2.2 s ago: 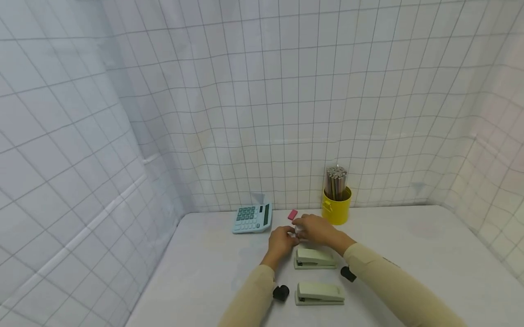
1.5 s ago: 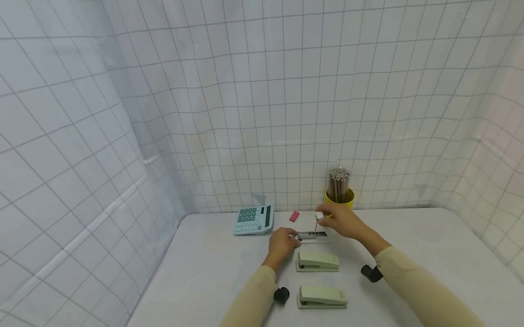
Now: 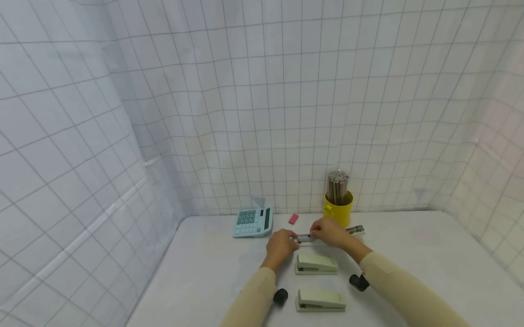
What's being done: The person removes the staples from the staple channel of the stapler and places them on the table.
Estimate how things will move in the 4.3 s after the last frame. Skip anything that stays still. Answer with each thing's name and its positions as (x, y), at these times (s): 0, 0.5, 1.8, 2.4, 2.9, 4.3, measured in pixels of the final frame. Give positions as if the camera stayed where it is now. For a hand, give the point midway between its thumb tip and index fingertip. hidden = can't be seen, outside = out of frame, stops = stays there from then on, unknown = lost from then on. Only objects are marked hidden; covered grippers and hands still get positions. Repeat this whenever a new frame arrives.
strip of staples: (304, 236) (304, 236) (301, 237) (300, 236) (329, 231) hidden
right hand: (303, 234) (301, 238) (296, 235) (293, 234) (323, 229) (344, 249)

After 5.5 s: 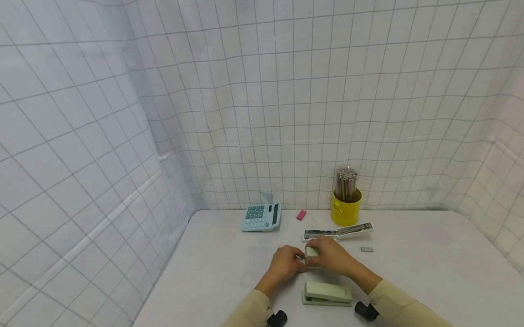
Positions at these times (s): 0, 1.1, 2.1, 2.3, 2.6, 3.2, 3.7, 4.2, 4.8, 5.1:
pale green stapler: (314, 255) (328, 257) (337, 262) (338, 263) stops
right hand: (297, 256) (320, 240) (368, 257) unknown

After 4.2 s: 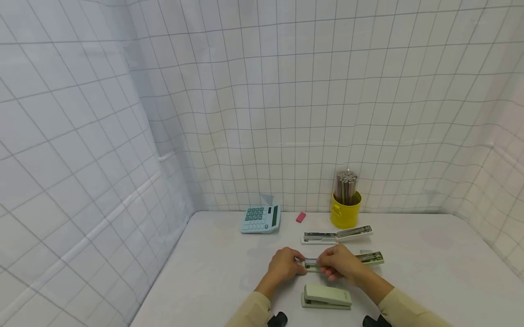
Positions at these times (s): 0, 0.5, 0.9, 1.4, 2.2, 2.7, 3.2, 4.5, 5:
pale green stapler: (326, 297) (326, 297) (326, 297) (326, 297) (326, 297) (326, 297) (326, 297) (313, 293) (312, 292)
strip of staples: (311, 261) (310, 260) (309, 259) (329, 248) (370, 278) (372, 283) stops
left hand: (297, 266) (297, 266) (297, 266) (297, 266) (297, 266) (297, 266) (297, 266) (298, 302) (298, 302)
right hand: (307, 262) (303, 257) (301, 258) (321, 247) (364, 278) (366, 283) (370, 280) (298, 296) (297, 295)

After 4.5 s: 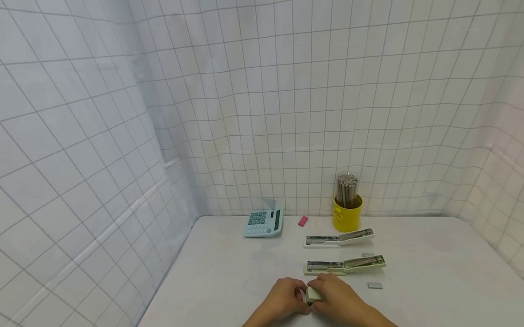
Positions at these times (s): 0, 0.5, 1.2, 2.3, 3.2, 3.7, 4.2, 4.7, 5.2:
pale green stapler: (315, 295) (315, 294) (328, 295) (343, 297) (347, 300) stops
right hand: (301, 298) (300, 297) (313, 284) (354, 280) (376, 291) (329, 301) (317, 302) (310, 301) (306, 297)

